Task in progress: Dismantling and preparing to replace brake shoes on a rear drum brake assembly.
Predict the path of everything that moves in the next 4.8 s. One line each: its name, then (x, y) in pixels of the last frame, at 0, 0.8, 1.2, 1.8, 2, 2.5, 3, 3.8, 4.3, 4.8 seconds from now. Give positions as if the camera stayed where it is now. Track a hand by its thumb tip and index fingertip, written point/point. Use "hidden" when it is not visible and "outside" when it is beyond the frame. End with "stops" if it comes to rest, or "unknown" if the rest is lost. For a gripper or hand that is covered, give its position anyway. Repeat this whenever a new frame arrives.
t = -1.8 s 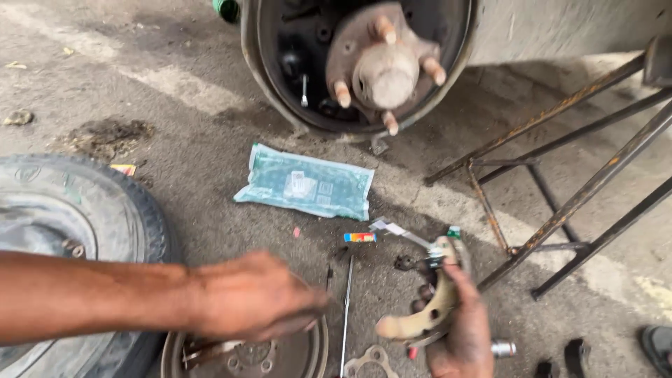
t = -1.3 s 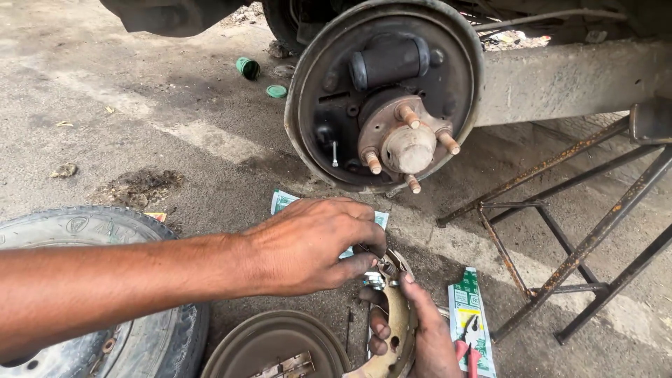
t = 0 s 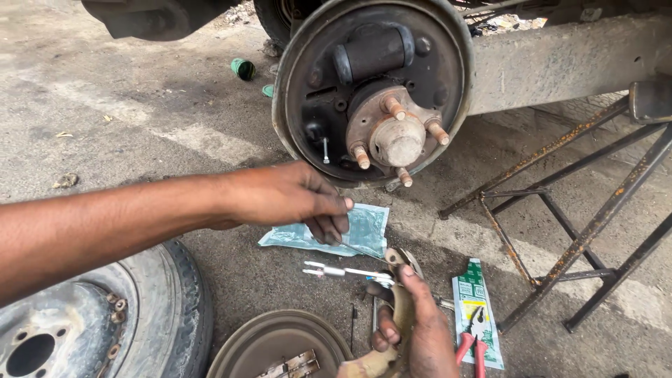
brake shoe with silver adjuster rod: (401, 334) (445, 345) (467, 338) (457, 340) (445, 339) (403, 322) (376, 327) (365, 335) (378, 333) (385, 335)
plain brake shoe with grey lining: (289, 367) (288, 369) (294, 349) (325, 261) (334, 239) (341, 220) (354, 228) (348, 222) (330, 244) (335, 245)
thin wire return spring: (357, 250) (404, 256) (432, 247) (424, 250) (410, 252) (396, 241) (389, 241) (378, 246) (379, 240) (389, 240)
left hand: (348, 211)/(337, 235) outside (271, 340)/(285, 349) (327, 229)/(340, 254) (374, 231)/(363, 230) (376, 225)/(354, 217) (367, 233)/(346, 202) (355, 231)/(339, 198) (352, 215)/(333, 205) (357, 223)/(337, 206)
right hand: (408, 265)/(390, 271) (457, 280)/(448, 284) (486, 283)/(468, 284) (475, 285)/(461, 283) (462, 285)/(449, 287) (429, 277)/(416, 279) (417, 280)/(393, 282) (410, 286)/(380, 293) (413, 292)/(410, 289) (424, 296)/(417, 282)

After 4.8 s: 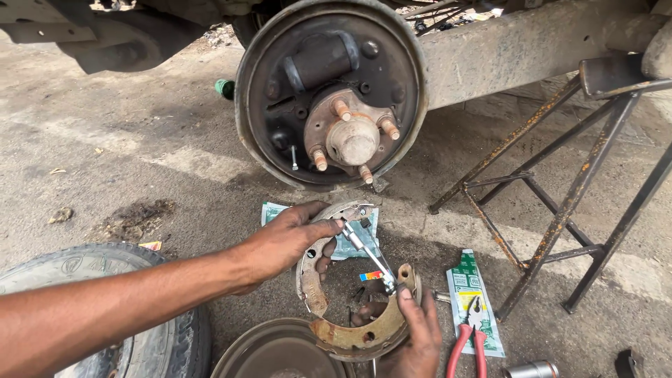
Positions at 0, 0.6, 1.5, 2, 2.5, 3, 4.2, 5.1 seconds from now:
brake shoe with silver adjuster rod: (378, 332) (363, 356) (371, 375) (370, 371) (372, 363) (379, 375) (380, 374) (376, 365)
plain brake shoe with grey lining: (313, 250) (312, 264) (308, 275) (318, 264) (319, 270) (303, 282) (318, 263) (317, 258)
thin wire return spring: (373, 239) (362, 259) (372, 267) (372, 275) (371, 283) (368, 276) hidden hidden
left hand: (338, 227)/(322, 213) (342, 244)/(342, 234) (345, 260)/(342, 251) (342, 271)/(333, 234) (347, 272)/(336, 233) (330, 275)/(351, 254) (367, 276)/(367, 254) (367, 269)/(353, 254)
right hand: (410, 289)/(405, 277) (377, 286)/(374, 279) (386, 291)/(382, 282) (381, 283)/(381, 281) (391, 280)/(388, 277) (375, 299)/(369, 290) (377, 292)/(375, 280) (377, 286)/(378, 272)

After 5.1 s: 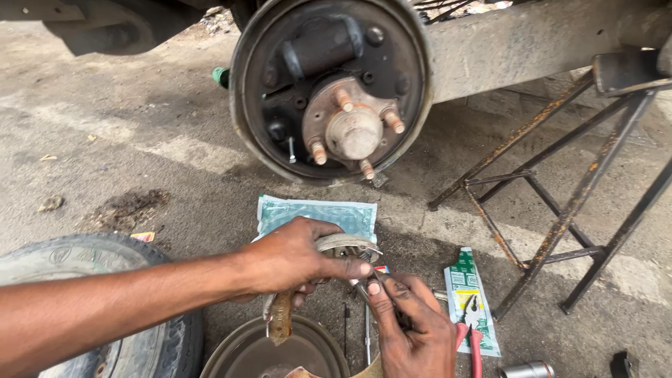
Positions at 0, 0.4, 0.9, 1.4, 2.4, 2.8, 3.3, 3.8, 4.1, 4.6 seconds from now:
brake shoe with silver adjuster rod: (370, 371) (380, 365) outside outside outside outside outside (351, 374) (344, 369) (331, 354)
plain brake shoe with grey lining: (313, 257) (292, 287) (275, 292) (283, 287) (287, 292) (288, 292) (280, 299) (301, 262) (308, 247) (317, 236)
thin wire return spring: hidden hidden (350, 279) (344, 277) hidden hidden hidden (368, 275) (358, 275) (349, 265)
left hand: (365, 272)/(350, 254) (354, 291)/(339, 273) (324, 292)/(326, 285) (330, 289)/(334, 275) (331, 291)/(329, 263) (335, 288)/(335, 283) (324, 306)/(327, 290) (332, 279)/(342, 257) (324, 264)/(334, 230) (297, 253)/(315, 210)
right hand: (374, 288)/(375, 274) (369, 295)/(367, 285) (352, 290)/(354, 279) (345, 290)/(346, 281) (352, 281)/(357, 271) (354, 279)/(362, 270) (351, 290)/(367, 259) (367, 311)/(374, 282) (349, 305)/(358, 285) (340, 294)/(353, 282)

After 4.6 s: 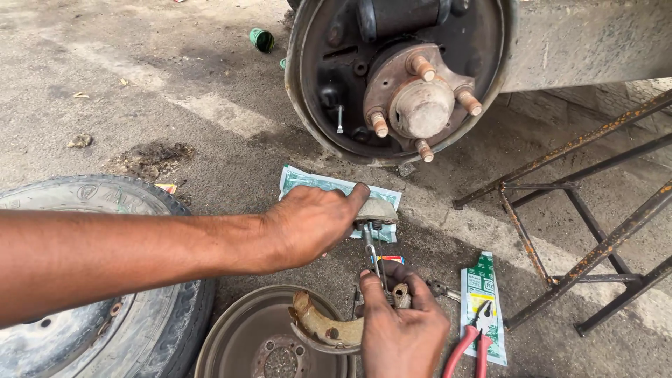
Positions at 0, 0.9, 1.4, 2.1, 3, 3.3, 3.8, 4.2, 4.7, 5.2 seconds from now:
brake shoe with silver adjuster rod: (350, 333) (391, 360) (394, 354) (383, 363) (321, 375) (298, 377) (309, 362) (328, 332) (338, 338) (331, 272)
plain brake shoe with grey lining: (352, 213) (339, 237) (351, 224) (341, 242) (284, 252) (270, 254) (227, 268) (224, 246) (244, 249) (227, 242)
thin wire return spring: (380, 248) (397, 247) (401, 238) (388, 247) (322, 257) (314, 258) (300, 260) (308, 232) (318, 248) (292, 214)
left hand: (329, 227)/(353, 187) (353, 258)/(355, 219) (364, 245)/(359, 215) (344, 253)/(343, 226) (275, 271)/(279, 252) (259, 268)/(285, 245) (254, 275)/(299, 236) (250, 247)/(277, 198) (285, 243)/(286, 239) (271, 198)/(265, 222)
right hand: (367, 276)/(381, 267) (399, 293)/(406, 277) (409, 288)/(413, 276) (407, 275)/(405, 271) (337, 273)/(322, 284) (321, 276)/(310, 285) (333, 274)/(323, 282) (369, 249)/(340, 265) (379, 253)/(351, 274) (400, 287)/(398, 293)

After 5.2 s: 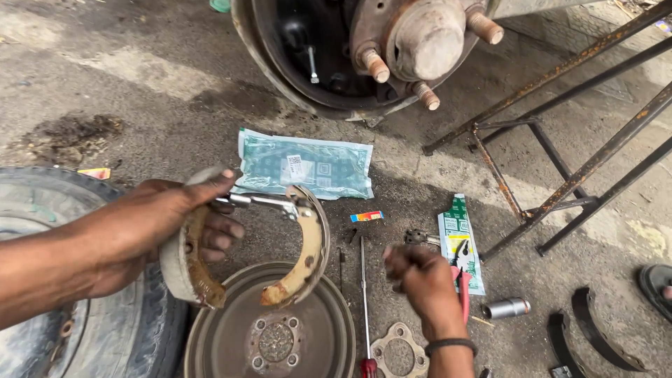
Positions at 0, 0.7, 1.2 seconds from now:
brake shoe with silver adjuster rod: (313, 250) (346, 230) (308, 220)
plain brake shoe with grey lining: (184, 239) (247, 227) (194, 229)
thin wire return spring: (257, 193) (297, 180) (252, 168)
left hand: (229, 179)/(227, 207) (278, 167)/(283, 184) (231, 154)/(239, 186)
right hand: (385, 250)/(383, 255) (363, 266)/(372, 259) (356, 266)/(362, 262)

